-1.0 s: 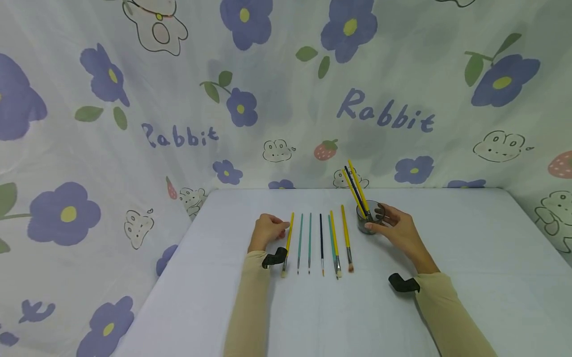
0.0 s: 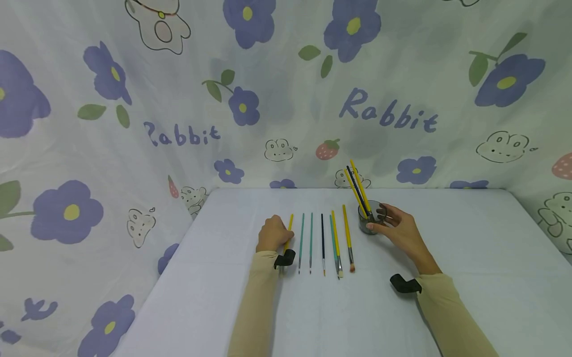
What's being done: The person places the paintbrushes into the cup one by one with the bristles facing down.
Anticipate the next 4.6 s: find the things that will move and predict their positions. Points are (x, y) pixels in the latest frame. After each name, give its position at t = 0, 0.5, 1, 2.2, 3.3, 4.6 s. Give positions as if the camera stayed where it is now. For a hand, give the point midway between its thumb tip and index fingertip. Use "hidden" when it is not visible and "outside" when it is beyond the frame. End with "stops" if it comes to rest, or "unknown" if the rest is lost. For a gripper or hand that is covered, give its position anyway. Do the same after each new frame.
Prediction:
yellow paintbrush with pale bristles: (287, 244) (283, 245) (283, 237) (298, 209) (322, 191) (347, 195)
left hand: (278, 236) (275, 236) (273, 225) (281, 204) (305, 185) (332, 189)

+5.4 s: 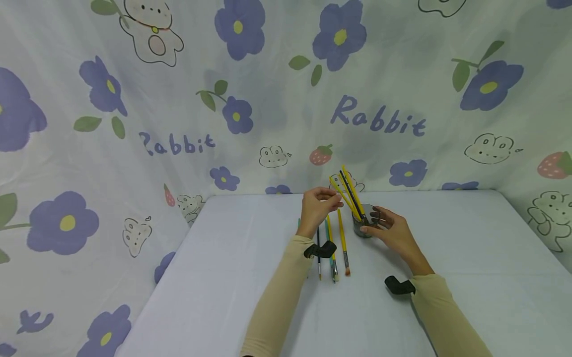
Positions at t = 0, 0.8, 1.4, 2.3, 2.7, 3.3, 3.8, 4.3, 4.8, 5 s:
thin teal paintbrush: (297, 246) (297, 246) (297, 246) (297, 246) (295, 247) (290, 250) (290, 244) (293, 231) (301, 214) (304, 211)
left hand: (331, 196) (305, 199) (285, 213) (288, 233) (287, 239) (284, 241) (280, 234) (279, 221) (284, 208) (285, 206)

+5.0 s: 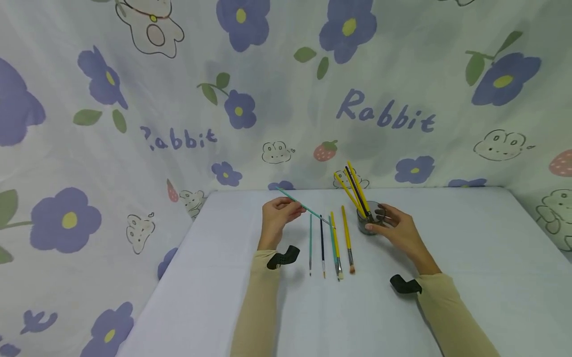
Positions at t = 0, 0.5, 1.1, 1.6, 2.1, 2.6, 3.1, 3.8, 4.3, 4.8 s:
thin teal paintbrush: (308, 209) (317, 200) (333, 194) (343, 195) (348, 197) (350, 201) stops
left hand: (289, 203) (298, 195) (317, 190) (329, 191) (336, 194) (341, 199) (343, 202) (315, 202) (295, 212) (296, 223)

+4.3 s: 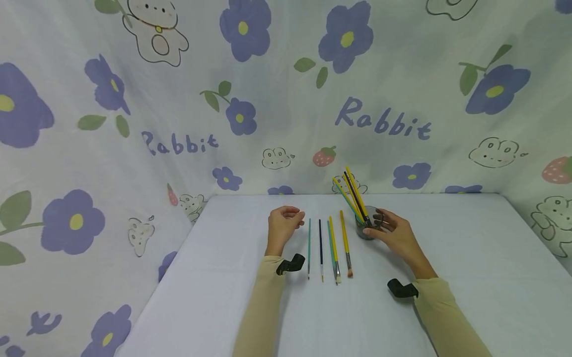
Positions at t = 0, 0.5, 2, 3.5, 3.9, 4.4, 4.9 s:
thin teal paintbrush: (309, 249) (309, 249) (306, 250) (306, 225) (311, 217) (322, 206) (329, 200)
left hand: (293, 212) (294, 223) (300, 242) (291, 220) (294, 213) (303, 202) (312, 197)

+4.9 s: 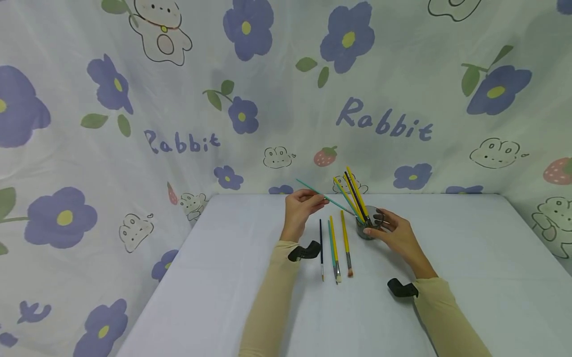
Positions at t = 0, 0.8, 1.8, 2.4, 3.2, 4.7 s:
thin teal paintbrush: (330, 199) (342, 199) (349, 203) stops
thin black paintbrush: (322, 250) (322, 250) (322, 250) (322, 250) (322, 250) (304, 249)
left hand: (313, 196) (330, 196) (340, 202) (326, 200) (307, 226) (300, 240)

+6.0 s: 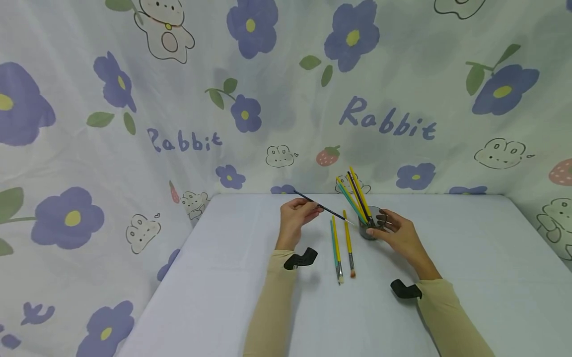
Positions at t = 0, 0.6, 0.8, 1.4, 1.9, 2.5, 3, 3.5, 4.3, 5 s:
thin black paintbrush: (323, 207) (333, 205) (337, 207) (343, 206) (347, 208) (352, 211) stops
thin teal paintbrush: (335, 252) (335, 252) (335, 252) (335, 252) (335, 252) (335, 252) (335, 252) (335, 252) (335, 252) (317, 256)
left hand: (306, 204) (317, 202) (320, 202) (329, 204) (335, 206) (336, 207) (318, 208) (319, 225) (323, 238) (312, 241)

